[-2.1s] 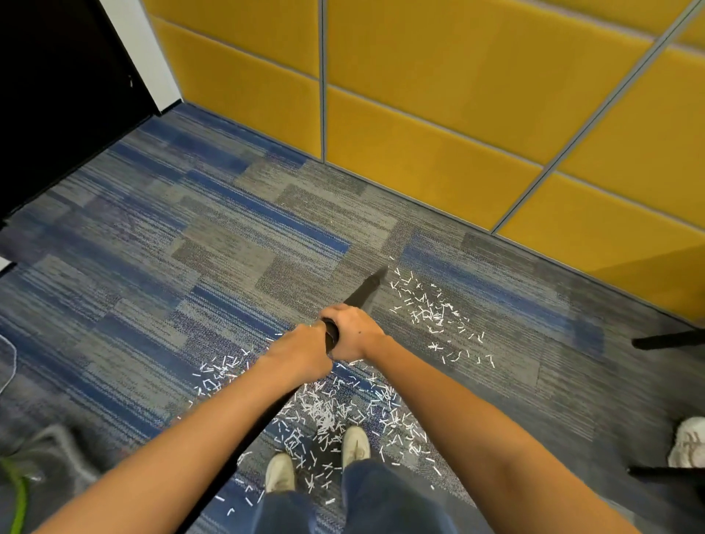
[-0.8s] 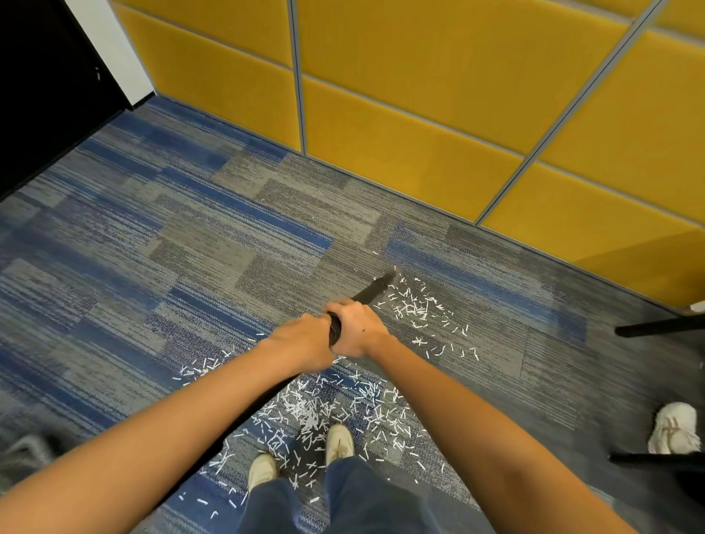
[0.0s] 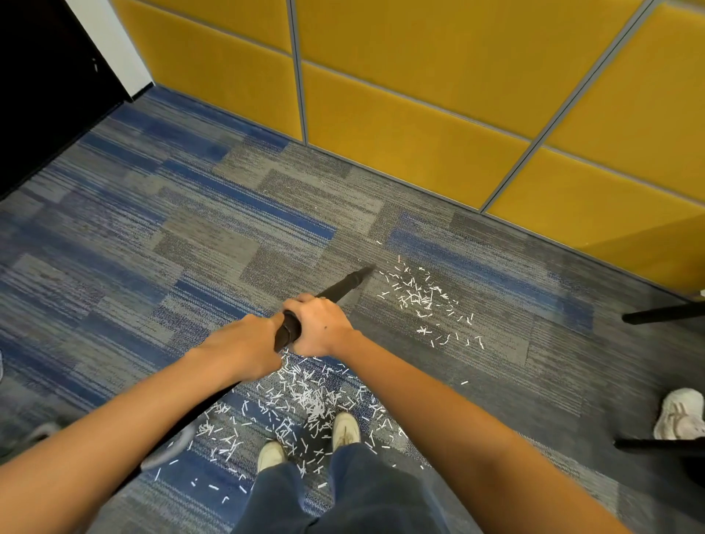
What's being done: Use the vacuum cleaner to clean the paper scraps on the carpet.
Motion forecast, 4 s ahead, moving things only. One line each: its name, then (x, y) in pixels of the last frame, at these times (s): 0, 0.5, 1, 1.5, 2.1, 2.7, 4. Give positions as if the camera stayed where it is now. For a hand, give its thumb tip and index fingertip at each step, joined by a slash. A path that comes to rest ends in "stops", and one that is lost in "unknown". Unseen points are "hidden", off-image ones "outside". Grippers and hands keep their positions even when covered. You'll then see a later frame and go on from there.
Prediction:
black vacuum wand with crevice nozzle and grey hose: (290, 327) (313, 337) (285, 333) (300, 347) (305, 354) (353, 355) (312, 383)
left hand: (270, 356)/(285, 324) (289, 368)/(302, 331) (264, 367)/(274, 330) (263, 382)/(288, 337) (273, 387)/(298, 343) (329, 387)/(347, 350) (274, 417)/(304, 377)
right hand: (292, 342)/(285, 321) (314, 348)/(306, 326) (289, 343)/(281, 327) (305, 356)/(299, 342) (311, 364)/(307, 347) (353, 367)/(349, 347) (320, 391)/(314, 375)

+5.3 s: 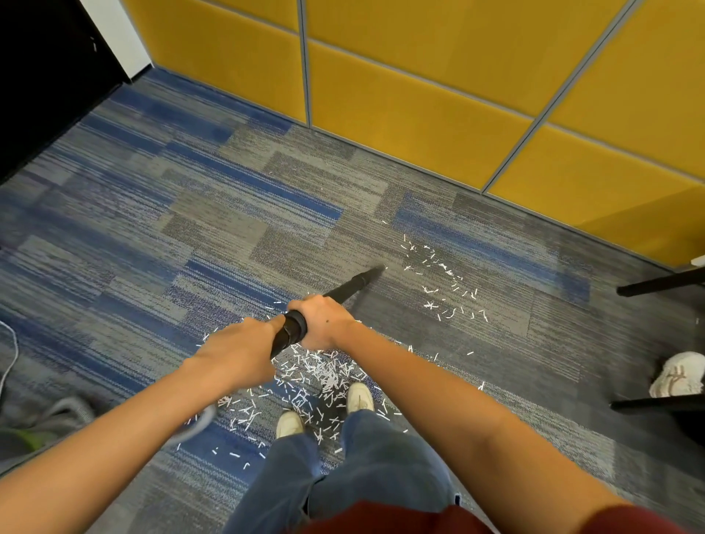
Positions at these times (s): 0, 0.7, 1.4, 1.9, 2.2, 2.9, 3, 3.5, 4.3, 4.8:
black vacuum wand with crevice nozzle and grey hose: (293, 326) (365, 318) (379, 308) (381, 291) (386, 288) (375, 276) (374, 274) (379, 266) (376, 262) (365, 251)
left hand: (259, 357)/(290, 315) (341, 341)/(358, 307) (362, 331)/(372, 299) (366, 311)/(378, 280) (371, 307)/(381, 280) (361, 296)/(371, 266) (362, 292)/(370, 263) (368, 281)/(374, 255) (365, 277)/(373, 248) (353, 267)/(360, 238)
right hand: (299, 335)/(293, 323) (368, 329)/(360, 316) (378, 321)/(372, 307) (382, 303)/(375, 292) (386, 300)/(378, 289) (376, 290)/(366, 280) (375, 288)/(365, 278) (378, 281)/(368, 270) (379, 277)/(368, 267) (369, 264)/(357, 255)

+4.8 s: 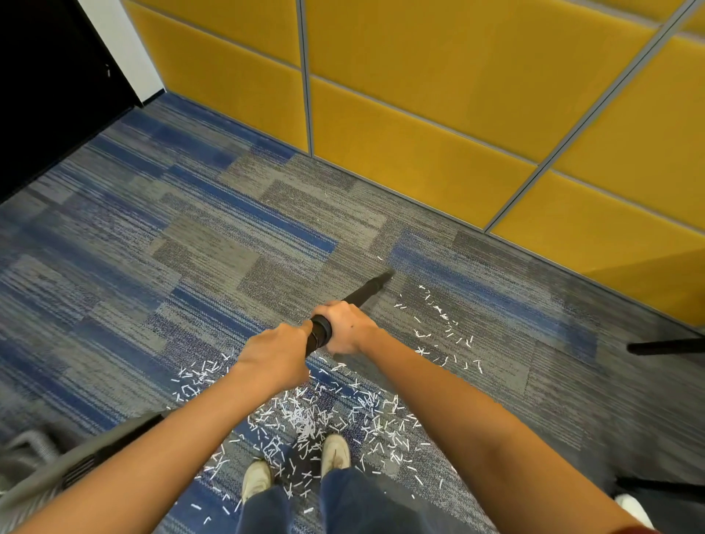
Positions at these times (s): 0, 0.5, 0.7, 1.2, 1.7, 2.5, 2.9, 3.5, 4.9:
black vacuum wand with crevice nozzle and grey hose: (319, 329) (323, 308) (336, 317) (378, 350) (329, 389) (285, 439) (289, 435) (327, 484) outside
left hand: (294, 359)/(310, 319) (306, 332)/(311, 304) (315, 342)/(324, 312) (354, 375)/(366, 342) (302, 428)/(320, 386) (243, 491)/(265, 441) (252, 488)/(270, 439) outside/(314, 494) outside
right hand: (327, 339)/(316, 327) (323, 322)/(313, 306) (339, 329)/(328, 313) (372, 362)/(366, 341) (330, 397)/(323, 378) (290, 443)/(282, 421) (292, 440)/(285, 416) (333, 485)/(326, 458) outside/(322, 528)

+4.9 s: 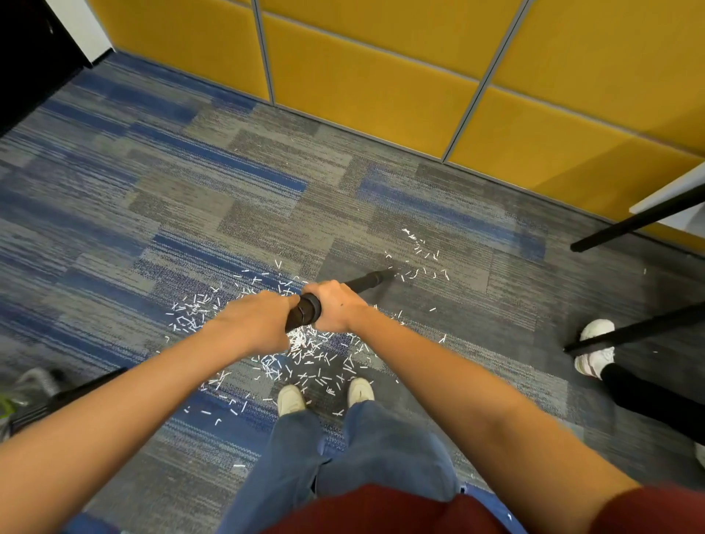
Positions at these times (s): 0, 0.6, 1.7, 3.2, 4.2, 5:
black vacuum wand with crevice nozzle and grey hose: (308, 308) (312, 319) (307, 307) (331, 311) (382, 286) (373, 297)
left hand: (278, 334)/(304, 303) (282, 341)/(305, 311) (278, 332)/(298, 304) (300, 331)/(330, 304) (364, 303)/(381, 282) (352, 316)/(372, 293)
right hand: (317, 319)/(309, 307) (321, 330)/(312, 317) (316, 319)/(307, 307) (340, 324)/(333, 312) (386, 300)/(379, 289) (377, 311)/(370, 300)

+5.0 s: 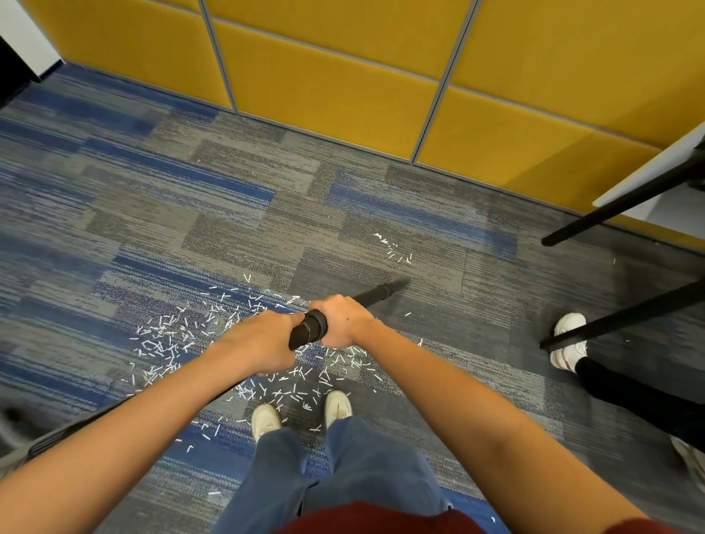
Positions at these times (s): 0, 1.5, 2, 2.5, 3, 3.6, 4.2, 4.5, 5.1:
black vacuum wand with crevice nozzle and grey hose: (314, 325) (311, 277) (318, 266) (343, 270) (334, 280) (327, 273) (338, 277) (327, 280) (343, 297)
left hand: (284, 352)/(310, 322) (294, 299)/(305, 274) (303, 287)/(311, 263) (325, 289)/(334, 268) (315, 302)/(329, 274) (312, 295)/(320, 271) (325, 297)/(332, 274) (309, 301)/(318, 277) (326, 320)/(336, 298)
right hand: (323, 336)/(316, 325) (318, 288)/(308, 278) (324, 277)/(315, 269) (346, 284)/(339, 275) (342, 291)/(330, 282) (331, 285)/(322, 275) (342, 287)/(335, 280) (331, 291)/(323, 282) (351, 308)/(341, 300)

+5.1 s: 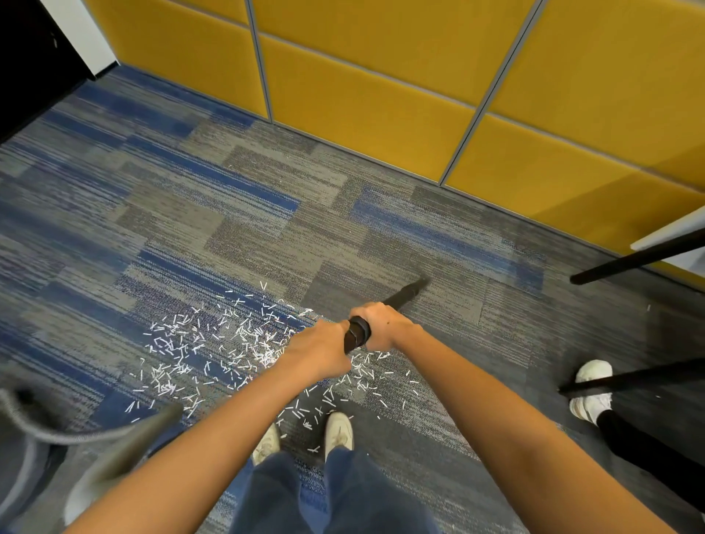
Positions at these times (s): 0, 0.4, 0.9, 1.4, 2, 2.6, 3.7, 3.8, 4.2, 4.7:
black vacuum wand with crevice nozzle and grey hose: (358, 330) (352, 336) (354, 363) (251, 388) (72, 433) (22, 473) outside outside outside outside
left hand: (338, 357)/(351, 332) (332, 364)/(344, 336) (334, 397)/(344, 363) (210, 436)/(229, 396) (7, 492)/(48, 430) outside/(0, 476) outside outside outside outside
right hand: (365, 341)/(356, 330) (358, 346)/(349, 333) (359, 370)/(348, 353) (260, 394)/(250, 375) (83, 445)/(95, 410) (57, 472)/(53, 450) outside outside outside/(24, 521) outside

